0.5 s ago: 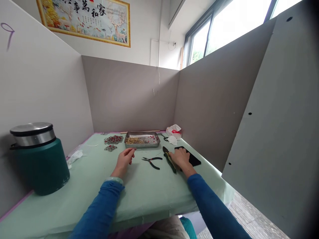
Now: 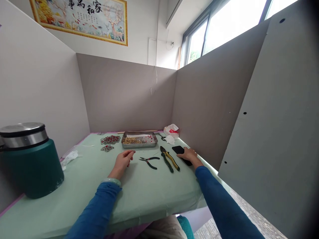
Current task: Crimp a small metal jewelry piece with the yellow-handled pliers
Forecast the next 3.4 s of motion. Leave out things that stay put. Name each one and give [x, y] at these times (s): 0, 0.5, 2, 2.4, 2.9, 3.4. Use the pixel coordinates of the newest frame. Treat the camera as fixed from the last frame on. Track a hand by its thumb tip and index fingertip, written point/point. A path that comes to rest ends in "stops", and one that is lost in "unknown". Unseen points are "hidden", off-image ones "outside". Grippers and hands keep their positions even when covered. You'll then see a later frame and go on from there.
small black-handled needle-nose pliers: [149, 161] [149, 161] [143, 153] [142, 156] stops
right hand: [178, 155]/[184, 150] [176, 154]/[183, 150] [143, 155]/[141, 153] [140, 158]/[142, 158] stops

